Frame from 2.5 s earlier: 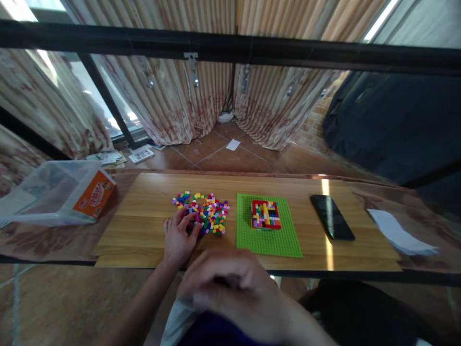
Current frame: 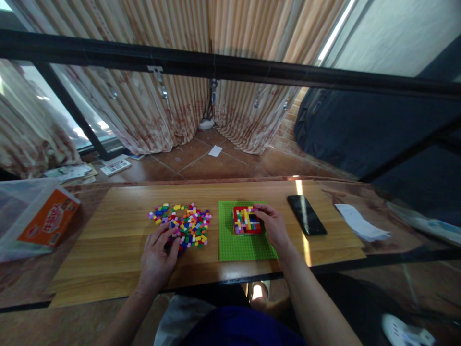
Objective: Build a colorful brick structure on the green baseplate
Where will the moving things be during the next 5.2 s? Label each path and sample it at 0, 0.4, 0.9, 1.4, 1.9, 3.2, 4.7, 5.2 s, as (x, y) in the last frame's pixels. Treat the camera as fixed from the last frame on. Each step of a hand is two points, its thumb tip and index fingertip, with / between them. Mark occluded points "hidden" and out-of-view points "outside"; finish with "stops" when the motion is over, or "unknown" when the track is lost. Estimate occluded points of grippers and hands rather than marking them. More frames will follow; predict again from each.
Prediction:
blue brick: hidden hidden hidden hidden hidden (250, 238) (254, 212) (253, 213)
left hand: (179, 239)/(178, 230) (180, 240)/(178, 231) (167, 237)/(166, 229) (159, 217)/(157, 212) (159, 216)/(158, 215) (225, 245)/(225, 232) (182, 220)/(184, 212) (177, 216)/(182, 210)
right hand: (255, 211)/(254, 207) (254, 210)/(256, 203) (260, 214)/(262, 205) (274, 230)/(274, 225) (275, 232)/(275, 228) (257, 240)/(254, 237) (256, 211)/(256, 210) (259, 213)/(259, 211)

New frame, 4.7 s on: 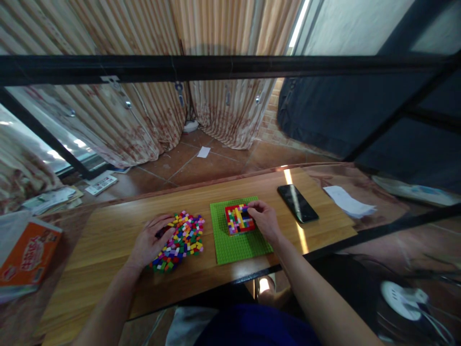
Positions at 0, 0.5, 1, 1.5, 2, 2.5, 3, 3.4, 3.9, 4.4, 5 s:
pink brick: hidden hidden hidden hidden (201, 238) (240, 233) (244, 213) (242, 211) (243, 211) (242, 212) hidden
left hand: (174, 231)/(176, 222) (168, 227)/(173, 221) (156, 224)/(163, 216) (162, 228)/(165, 217) (164, 233)/(171, 224) (165, 231)/(170, 223) stops
right hand: (247, 209)/(248, 208) (250, 211)/(250, 208) (193, 245)/(189, 241) (198, 239)/(192, 238) (203, 234)/(201, 234) (243, 228)/(243, 222) (243, 212)/(239, 212) (242, 209)/(240, 212) (243, 210)/(242, 213) (242, 211)/(239, 212) (245, 218)/(241, 218)

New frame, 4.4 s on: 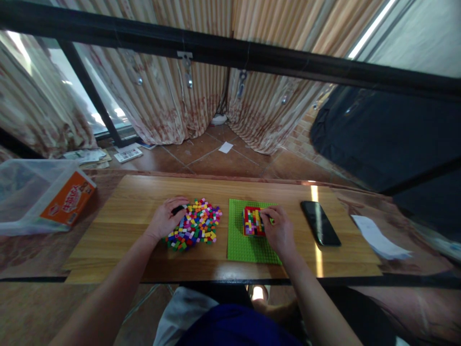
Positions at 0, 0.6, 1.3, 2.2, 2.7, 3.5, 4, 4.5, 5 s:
small green brick: hidden hidden hidden hidden (213, 243) (246, 227) (265, 213) (263, 214) hidden
right hand: (263, 213)/(259, 214) (268, 221)/(263, 221) (211, 246)/(207, 245) (214, 247)/(210, 250) (217, 247)/(213, 245) (250, 234)/(245, 228) (268, 217)/(263, 215) stops

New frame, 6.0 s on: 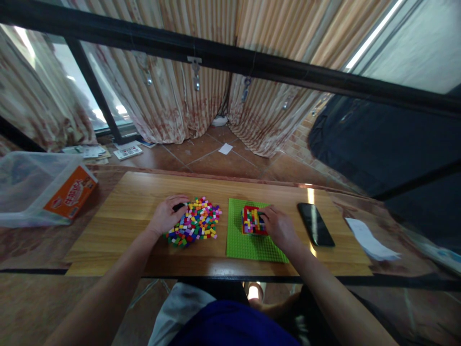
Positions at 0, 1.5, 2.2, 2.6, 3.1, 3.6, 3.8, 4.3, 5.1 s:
small orange brick: hidden hidden (220, 240) (260, 220) (260, 214) (260, 214) (260, 214) (260, 214) hidden
right hand: (264, 215)/(257, 214) (224, 238)/(220, 236) (222, 240)/(219, 242) (261, 221)/(260, 221) (261, 216)/(257, 215) (260, 214)/(259, 213) (261, 214)/(260, 213) (261, 213)/(261, 212) (216, 239)/(208, 237)

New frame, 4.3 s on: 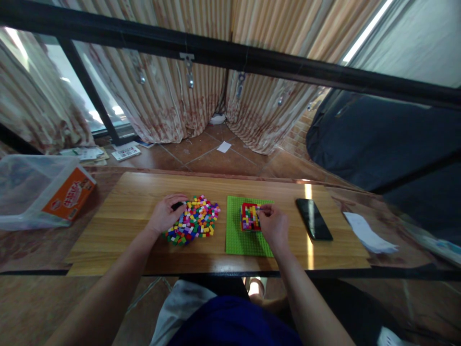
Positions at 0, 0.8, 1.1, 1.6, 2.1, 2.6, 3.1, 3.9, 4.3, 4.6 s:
small yellow brick: hidden (211, 233) (227, 228) (251, 220) (261, 212) (261, 210) (262, 211) hidden hidden hidden
right hand: (260, 210)/(260, 209) (215, 236)/(208, 235) (214, 236)/(208, 237) (253, 226)/(248, 222) (263, 213)/(258, 210) (263, 212)/(259, 210) (261, 211)/(260, 208) (253, 219)/(252, 217) (216, 233)/(211, 229) (214, 231)/(210, 228)

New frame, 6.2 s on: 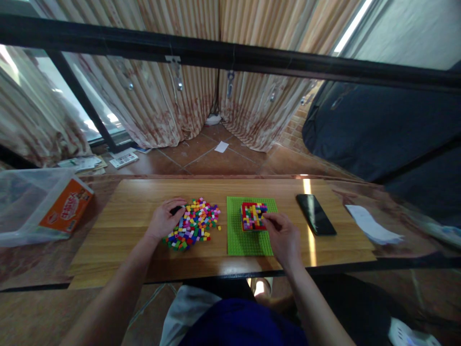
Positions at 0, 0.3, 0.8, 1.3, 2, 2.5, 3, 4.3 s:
small yellow brick: (219, 228) (219, 228) (219, 228) (219, 228) (219, 228) (218, 230) (225, 224) (269, 208)
right hand: (265, 218)/(262, 217) (268, 212)/(263, 211) (265, 211)/(262, 209) (265, 210)/(264, 207) (261, 215)/(257, 211) (218, 230)/(216, 229) (229, 227)/(222, 227) (268, 210)/(267, 206)

